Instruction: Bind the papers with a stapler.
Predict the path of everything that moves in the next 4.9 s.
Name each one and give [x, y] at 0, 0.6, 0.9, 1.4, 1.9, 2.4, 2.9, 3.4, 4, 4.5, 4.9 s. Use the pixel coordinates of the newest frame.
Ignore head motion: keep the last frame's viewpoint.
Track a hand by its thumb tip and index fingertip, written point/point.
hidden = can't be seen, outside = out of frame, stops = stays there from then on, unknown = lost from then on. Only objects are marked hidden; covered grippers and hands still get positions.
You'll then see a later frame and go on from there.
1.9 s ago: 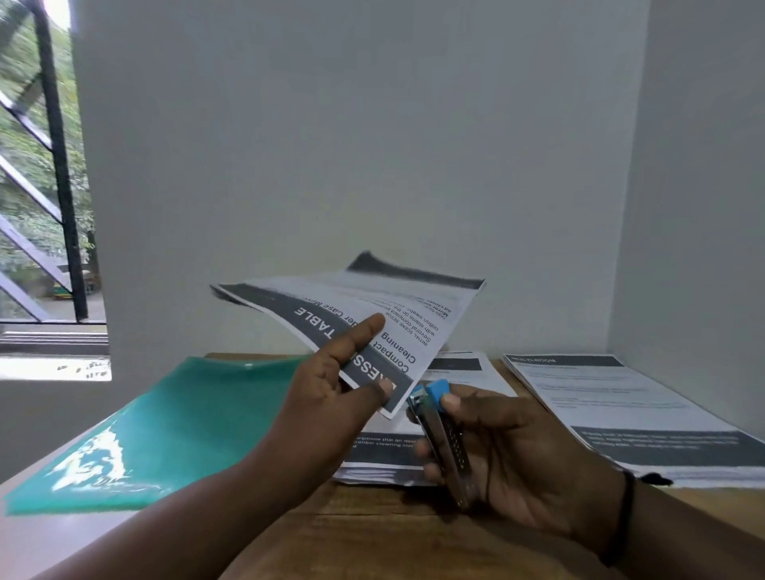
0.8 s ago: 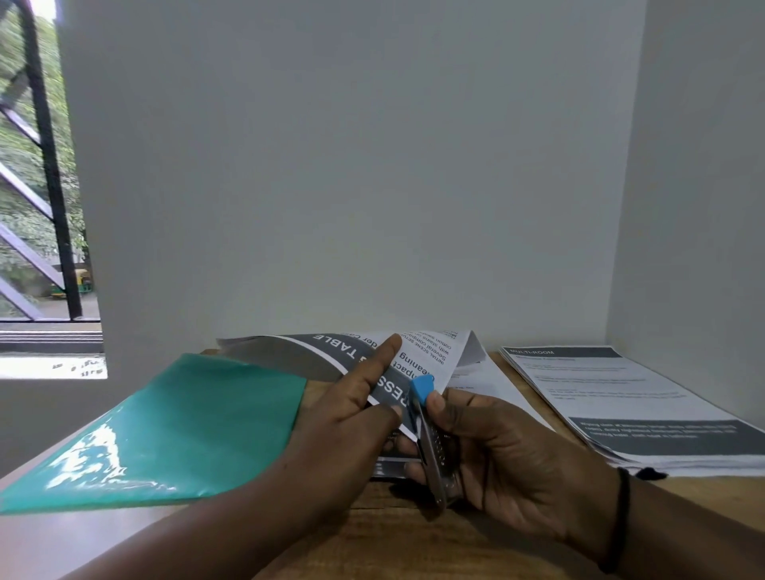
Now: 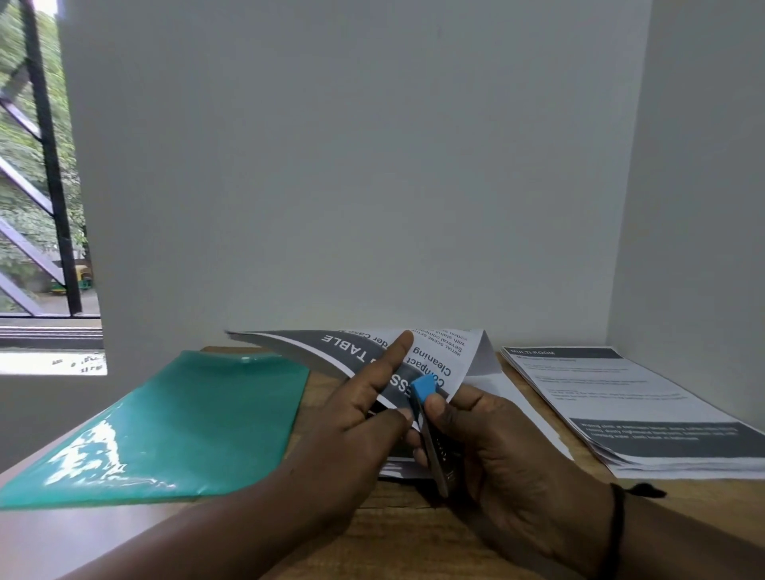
blue and silver stapler: [432, 435] [576, 375] [506, 405] [559, 406] [708, 367] [741, 385] outside outside outside [600, 347] [611, 332]
"Dressing Table" paper packet: [404, 356] [425, 347] [448, 477] [451, 446] [487, 438] [481, 449] stops
"Multi-room" paper packet: [618, 403] [618, 403] [618, 403] [618, 403] [618, 403] [618, 403] outside outside [532, 227] [484, 324] [487, 303]
left hand: [401, 404]/[419, 329] [304, 352]/[350, 293] [321, 397]/[325, 349] [335, 353]/[299, 310] [409, 419]/[425, 397] [730, 488]/[643, 418] [722, 498]/[644, 449] [611, 354]/[566, 356] [378, 271]/[369, 267] [391, 353]/[394, 360] [393, 337]/[392, 335]
right hand: [425, 402]/[400, 396] [539, 322]/[528, 349] [471, 433]/[482, 410] [509, 422]/[518, 420] [713, 384]/[716, 374] [718, 415]/[763, 396] outside [752, 336]/[754, 346] [690, 196]/[714, 197] [564, 349]/[570, 351] [571, 329]/[574, 328]

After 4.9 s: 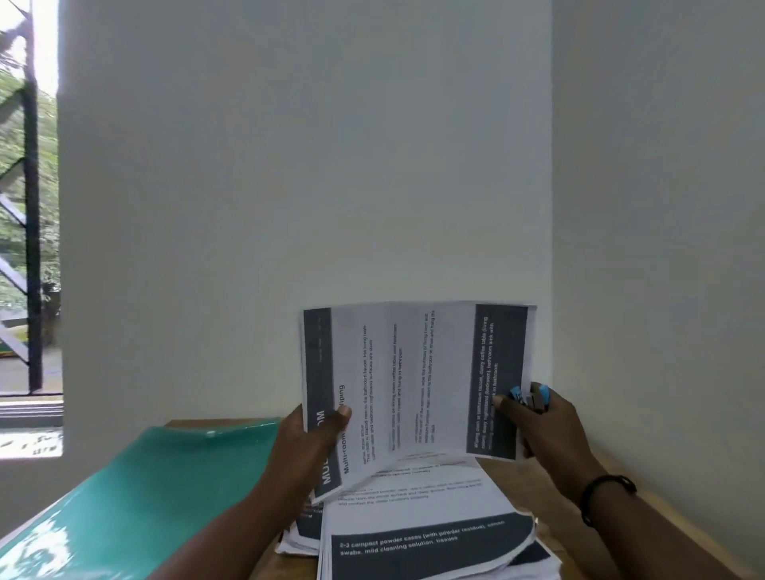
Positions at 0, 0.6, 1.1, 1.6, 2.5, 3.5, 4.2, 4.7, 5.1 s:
blue and silver stapler: [532, 398] [517, 418] [516, 425] [536, 411] [462, 464] [458, 461] [419, 467] [419, 471] [524, 425]
"Multi-room" paper packet: [416, 385] [411, 388] [408, 400] [425, 380] [405, 385] [371, 390] [375, 395] [372, 400] [356, 371]
left hand: [347, 411]/[347, 408] [351, 418]/[351, 415] [357, 451]/[355, 436] [337, 414]/[344, 406] [353, 421]/[350, 411] [378, 449]/[367, 405] [386, 431]/[373, 368] [387, 435]/[375, 372] [317, 405]/[318, 335]
right hand: [501, 396]/[504, 395] [497, 427]/[503, 423] [499, 438]/[503, 434] [507, 420]/[519, 425] [424, 431]/[447, 430] [436, 417]/[418, 442] [404, 440]/[390, 448] [402, 436]/[392, 436] [510, 372]/[500, 393]

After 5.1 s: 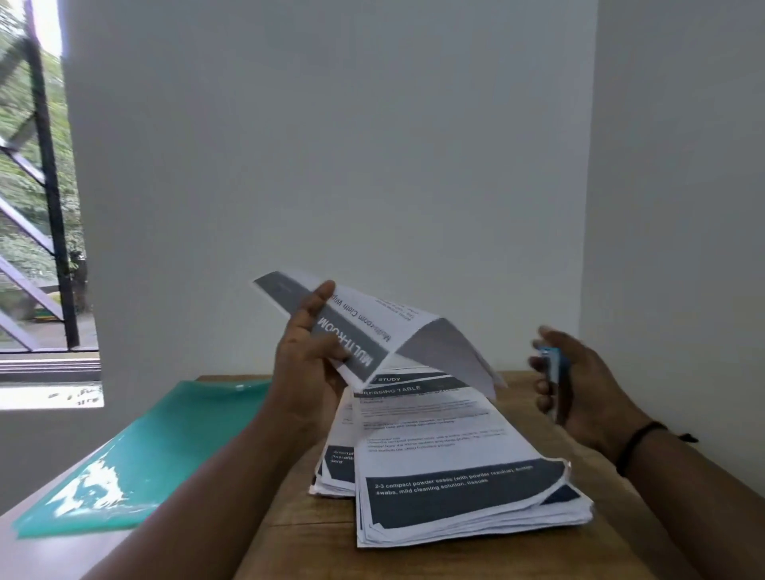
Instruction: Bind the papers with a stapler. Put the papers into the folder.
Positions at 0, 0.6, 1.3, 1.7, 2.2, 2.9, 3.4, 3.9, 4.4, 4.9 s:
blue and silver stapler: [555, 380] [519, 417] [546, 413] [561, 410] [550, 560] [511, 441] [590, 417] [698, 424] outside outside
"Dressing Table" paper packet: [442, 448] [442, 448] [442, 448] [442, 448] [442, 448] [395, 413] [509, 472] [645, 476] [687, 499] [687, 499]
"Multi-room" paper packet: [382, 325] [437, 484] [460, 499] [480, 495] [453, 479] [452, 407] [469, 409] [575, 411] [582, 419] [581, 415]
"Desk / Study" paper stack: [339, 454] [339, 454] [339, 454] [339, 454] [339, 454] [389, 435] [518, 480] [655, 484] [691, 510] [691, 510]
left hand: [346, 357]/[344, 289] [344, 385]/[314, 353] [378, 432]/[341, 434] [398, 458]/[378, 425] [376, 430]/[358, 424] [396, 424]/[377, 408] [462, 430]/[424, 412] [577, 433]/[529, 421] [573, 424]/[517, 422] [430, 445]/[393, 412]
right hand: [542, 328]/[530, 349] [478, 435]/[522, 434] [485, 437]/[529, 449] [507, 434]/[542, 429] outside/[451, 520] [465, 468]/[472, 443] [530, 427]/[564, 434] [635, 436]/[664, 430] outside/[692, 532] [509, 538]/[511, 476]

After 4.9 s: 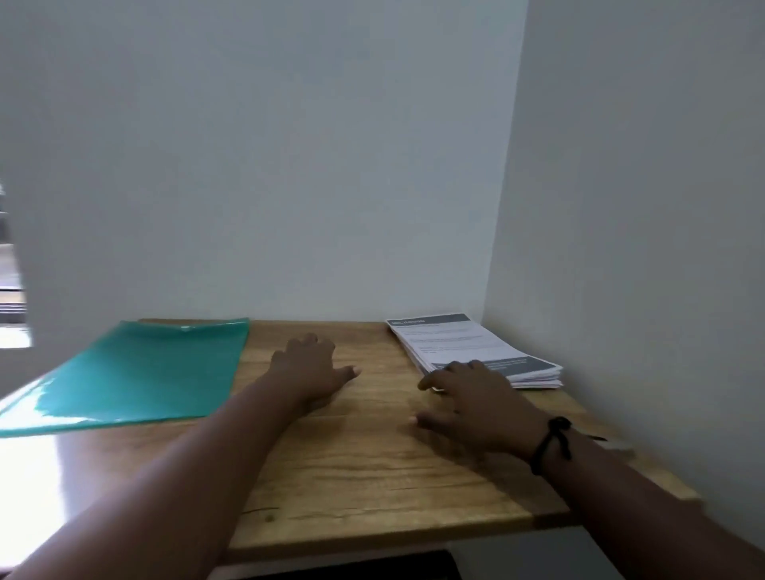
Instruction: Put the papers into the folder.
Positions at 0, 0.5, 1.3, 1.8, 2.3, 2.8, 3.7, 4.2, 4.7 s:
"Multi-room" paper packet: [466, 347] [466, 347] [466, 347] [466, 347] [466, 347] [466, 347] [471, 343] [336, 344] [312, 324]
green plastic folder: [143, 371] [192, 375] [261, 352] [291, 369] [295, 367] [280, 358] stops
left hand: [358, 368]/[329, 345] [159, 418]/[189, 384] [288, 369]/[281, 355] [308, 381]/[283, 357] [374, 400]/[350, 373] [358, 418]/[341, 368] [351, 413]/[338, 364] [293, 310]/[321, 345] [266, 334]/[260, 328]
right hand: [406, 416]/[415, 382] [276, 376]/[290, 364] [290, 379]/[301, 358] [302, 462]/[307, 407] [409, 355]/[413, 351] [402, 326]/[406, 323] [402, 304]/[401, 308] [353, 369]/[350, 365] [382, 333]/[394, 346]

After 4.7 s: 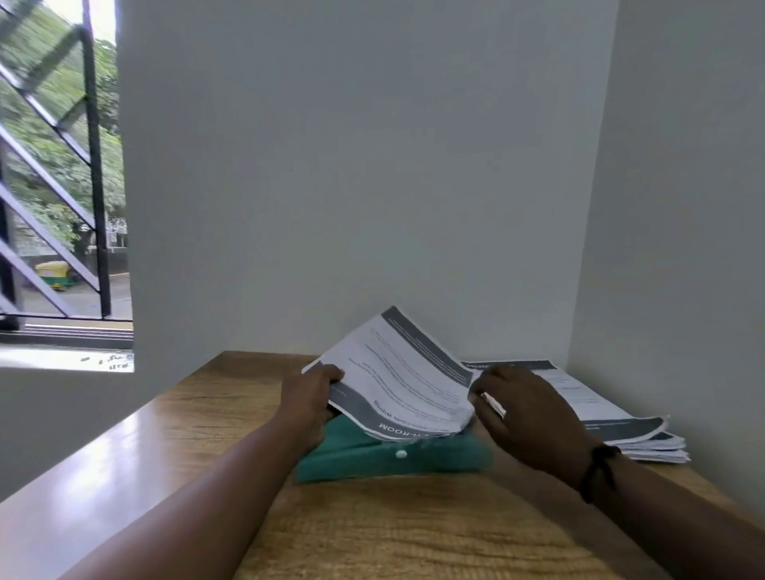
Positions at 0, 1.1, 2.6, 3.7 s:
"Multi-room" paper packet: [394, 377] [388, 400] [374, 356] [429, 350]
green plastic folder: [377, 452] [390, 449] [380, 453] [387, 430]
left hand: [341, 379]/[335, 371] [356, 417]/[358, 417] [353, 386]/[354, 354] [357, 436]/[358, 418]
right hand: [465, 386]/[478, 402] [441, 417]/[447, 394] [435, 387]/[401, 352] [472, 366]/[462, 347]

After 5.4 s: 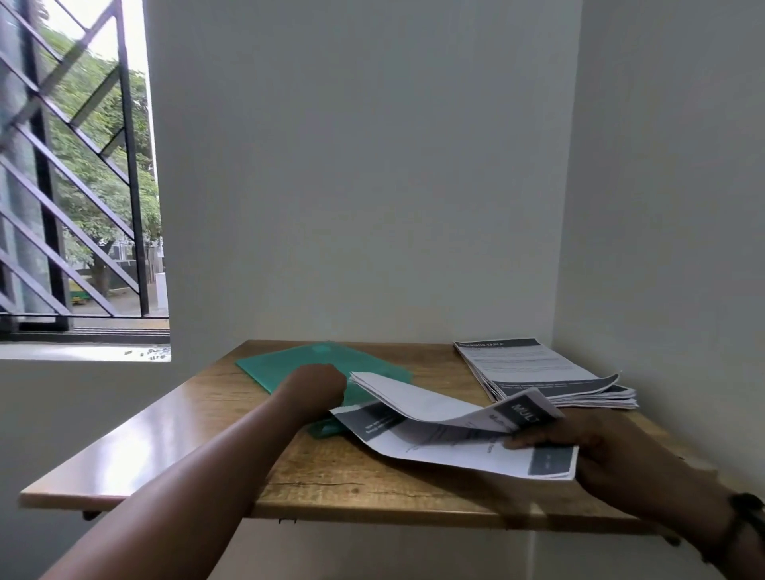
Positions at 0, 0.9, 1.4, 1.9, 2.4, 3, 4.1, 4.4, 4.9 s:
"Multi-room" paper packet: [454, 431] [428, 401] [424, 400] [412, 427] [420, 421] [406, 426] [319, 384] [335, 376] [335, 376]
green plastic folder: [329, 368] [353, 371] [316, 369] [340, 372] [343, 374] [343, 373] [325, 391] [333, 388] [349, 378]
left hand: [332, 379]/[325, 384] [353, 349]/[342, 355] [360, 357]/[355, 359] [386, 402]/[366, 381] [387, 408]/[366, 402] [396, 403]/[376, 386] [380, 383]/[367, 396] [404, 401]/[384, 399] [443, 412]/[405, 381]
right hand: [561, 471]/[513, 455] [488, 426]/[466, 414] [475, 389]/[466, 395] [457, 422]/[461, 404] [498, 446]/[486, 438] [465, 442]/[456, 432] [389, 414]/[384, 410] [450, 361]/[447, 358] [487, 373]/[495, 373]

